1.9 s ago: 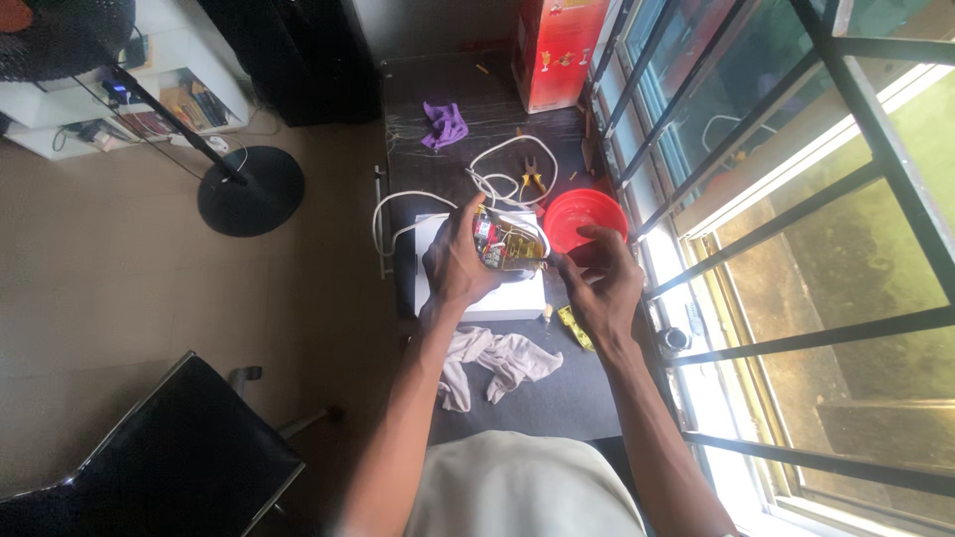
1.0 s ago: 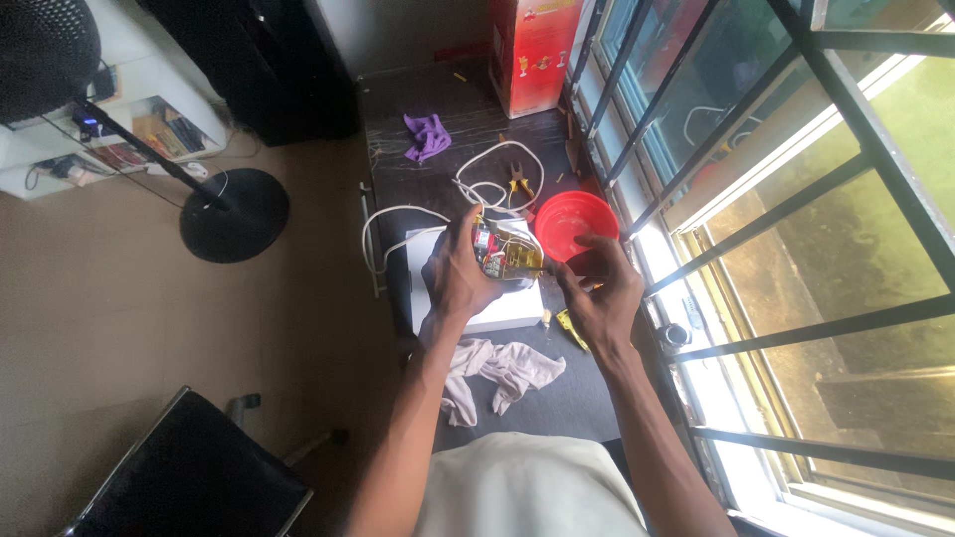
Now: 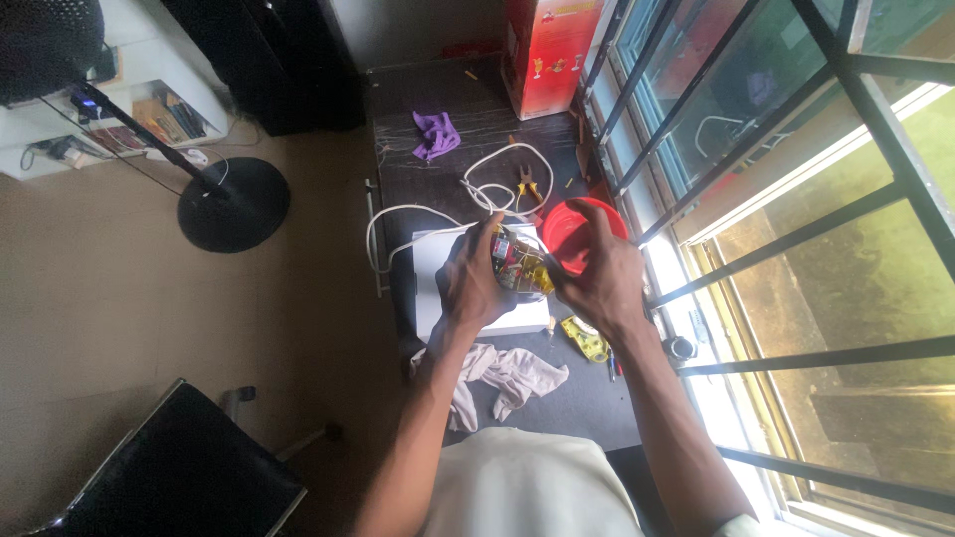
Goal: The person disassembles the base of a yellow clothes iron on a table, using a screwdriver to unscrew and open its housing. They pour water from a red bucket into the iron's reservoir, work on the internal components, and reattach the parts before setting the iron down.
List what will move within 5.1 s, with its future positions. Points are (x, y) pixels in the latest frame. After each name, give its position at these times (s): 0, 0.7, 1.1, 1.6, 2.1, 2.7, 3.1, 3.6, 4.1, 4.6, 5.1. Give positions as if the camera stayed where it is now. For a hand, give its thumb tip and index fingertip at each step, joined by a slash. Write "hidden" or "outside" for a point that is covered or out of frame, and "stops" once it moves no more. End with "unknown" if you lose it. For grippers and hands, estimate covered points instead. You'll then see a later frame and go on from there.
yellow clothes iron with open housing: (521, 264) (525, 263) (524, 271) (526, 282) (535, 279) (533, 280) (538, 278) (539, 275) (536, 269) (527, 265) (525, 266)
black-handled screwdriver: (564, 267) (590, 254) (666, 318) (628, 398) (620, 401) (626, 401) (631, 399) (622, 384) (581, 347) (616, 284) (599, 283)
left hand: (537, 287)/(495, 211) (536, 286)/(498, 209) (530, 296)/(503, 219) (526, 308)/(503, 236) (533, 310)/(510, 235) (532, 308)/(506, 236) (540, 307)/(515, 232) (556, 301)/(514, 230) (553, 295)/(510, 220) (527, 293)/(512, 211) (526, 298)/(514, 212)
right hand: (553, 264)/(575, 205) (573, 242)/(582, 233) (663, 314)/(659, 309) (634, 386)/(621, 385) (614, 370)/(611, 384) (622, 379)/(613, 350) (614, 353)/(616, 353) (625, 347)/(617, 345) (587, 350)/(581, 328) (641, 288)/(635, 281) (603, 285)/(604, 280)

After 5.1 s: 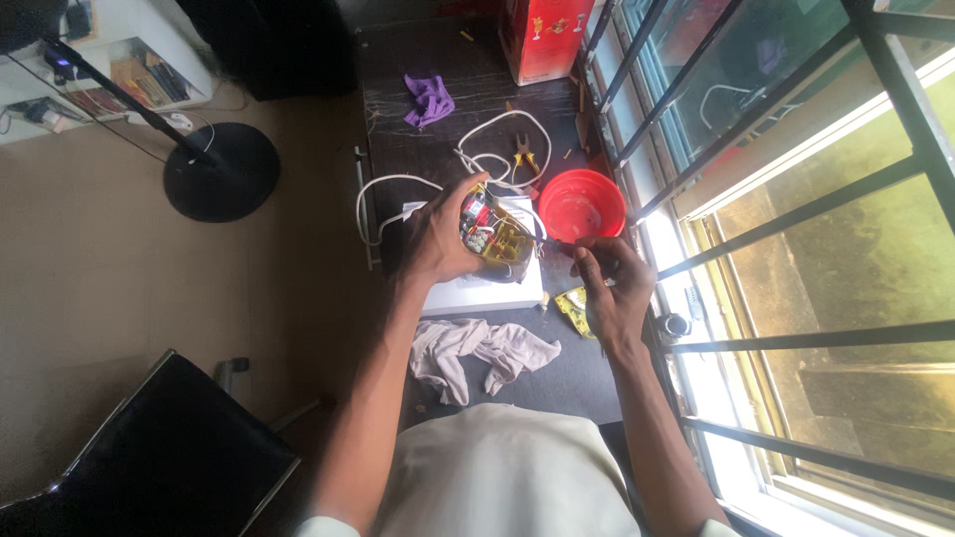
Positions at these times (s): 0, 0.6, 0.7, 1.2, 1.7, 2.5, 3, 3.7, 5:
yellow clothes iron with open housing: (497, 231) (503, 233) (504, 233) (505, 235) (505, 237) (505, 236) (504, 236) (502, 241) (509, 248)
black-handled screwdriver: (573, 249) (576, 255) (579, 255) (581, 257) (581, 259) (579, 257) (578, 258) (567, 258) (571, 269)
left hand: (498, 265)/(485, 173) (503, 262)/(490, 173) (505, 264)/(490, 175) (506, 266)/(492, 175) (500, 264)/(491, 178) (498, 264)/(492, 177) (500, 269)/(489, 178) (511, 274)/(492, 182) (494, 275)/(500, 186)
right hand: (577, 251)/(579, 246) (576, 251)/(576, 249) (578, 250)/(574, 250) (587, 248)/(578, 253) (586, 248)/(577, 254) (585, 245)/(582, 252) (583, 243)/(580, 255) (563, 257)/(568, 251) (582, 255)/(575, 276)

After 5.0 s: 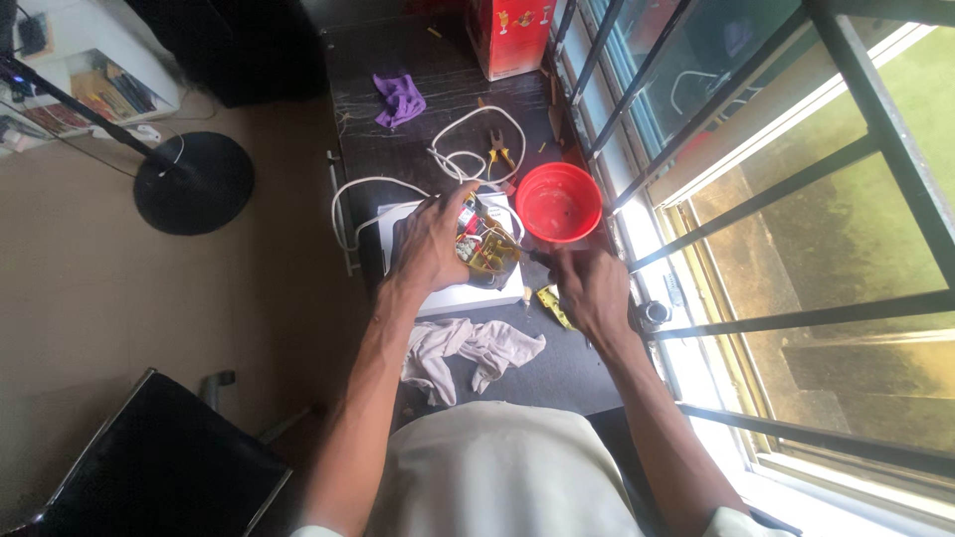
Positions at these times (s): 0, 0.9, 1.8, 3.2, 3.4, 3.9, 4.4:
yellow clothes iron with open housing: (483, 240) (461, 232) stops
black-handled screwdriver: (546, 258) (526, 250) stops
left hand: (471, 269)/(471, 179) (452, 255)/(444, 172) (452, 269)/(456, 208) (458, 270)/(463, 213) (460, 269)/(463, 214) (452, 266)/(459, 214) (459, 272)/(463, 215)
right hand: (556, 243)/(551, 265) (538, 242)/(532, 249) (527, 245)/(531, 252) (518, 254)/(529, 236) (526, 245)/(544, 267) (518, 256)/(522, 239) (518, 267)/(523, 246)

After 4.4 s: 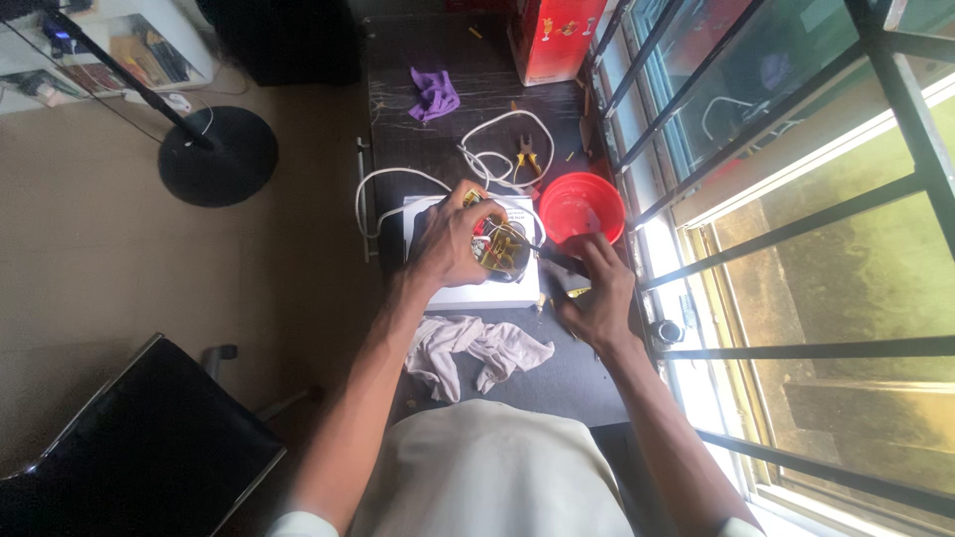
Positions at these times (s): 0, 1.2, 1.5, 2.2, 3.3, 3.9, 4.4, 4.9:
black-handled screwdriver: (560, 258) (559, 263) (560, 268) (559, 265) (545, 247) stops
left hand: (490, 275)/(502, 220) (494, 274)/(510, 225) (486, 272)/(505, 224) (489, 276)/(504, 227) (489, 270)/(491, 214) stops
right hand: (553, 276)/(561, 257) (570, 271)/(562, 269) (578, 258)/(564, 285) (552, 267)/(559, 262) (557, 247)/(564, 264) (560, 240)/(561, 261) (545, 255)/(563, 234) (552, 241)/(564, 251)

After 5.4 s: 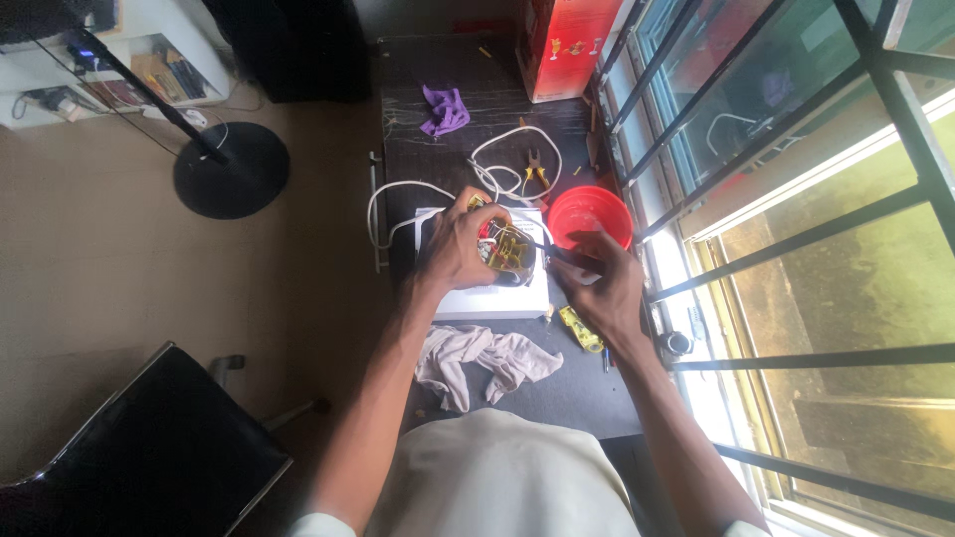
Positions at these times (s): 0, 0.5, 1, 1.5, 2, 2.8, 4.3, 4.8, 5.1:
yellow clothes iron with open housing: (500, 243) (497, 242) (497, 243) (500, 247) (500, 247) (504, 247) (507, 250) (548, 268) (553, 270)
black-handled screwdriver: (567, 257) (562, 250) (560, 254) (567, 257) (566, 260) (570, 255) (634, 283) (633, 389) (622, 388)
left hand: (506, 277)/(504, 223) (502, 272)/(502, 219) (498, 276)/(502, 223) (503, 276)/(505, 225) (499, 279)/(504, 227) (502, 275)/(509, 229) (512, 277)/(511, 228) (559, 298)/(552, 246) (565, 300)/(554, 249)
right hand: (555, 267)/(573, 247) (561, 259)/(576, 244) (574, 245)/(580, 275) (557, 269)/(576, 243) (560, 267)/(584, 225) (565, 264)/(595, 230) (647, 276)/(622, 271) (638, 382)/(630, 373) (626, 374)/(616, 378)

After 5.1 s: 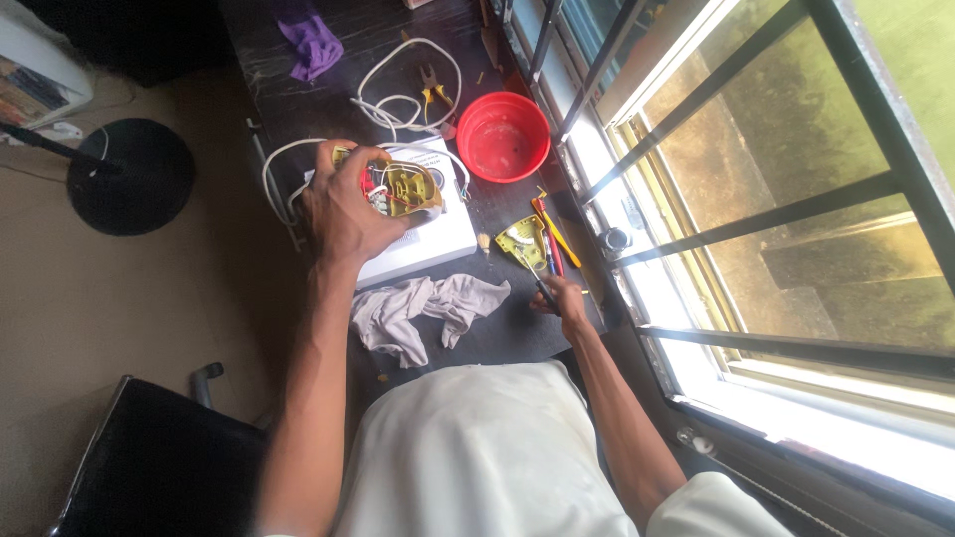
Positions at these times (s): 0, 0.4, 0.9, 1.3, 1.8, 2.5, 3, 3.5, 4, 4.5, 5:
yellow clothes iron with open housing: (391, 185) (371, 184) (374, 187) (385, 186) (387, 187) (384, 182) (355, 182) (311, 179) (333, 185) (340, 170) (299, 188)
black-handled screwdriver: (545, 289) (538, 288) (529, 291) (525, 292) (534, 294) (524, 283) (458, 264) (400, 197) (398, 192) (400, 151) (367, 187)
left hand: (418, 217)/(382, 160) (407, 216)/(357, 161) (403, 218)/(366, 159) (405, 222)/(375, 155) (403, 219)/(380, 156) (400, 214)/(373, 149) (383, 217)/(306, 95) (325, 202)/(293, 104) (353, 213)/(309, 106) (335, 220)/(254, 110) (344, 242)/(244, 170)
right hand: (544, 274)/(537, 280) (532, 257)/(520, 269) (521, 262)/(521, 240) (516, 234)/(505, 249) (513, 241)/(503, 252) (522, 239)/(518, 239) (462, 240)/(453, 234) (396, 191)/(385, 178) (389, 204)/(389, 185) (393, 156)/(390, 160) (338, 196)/(340, 192)

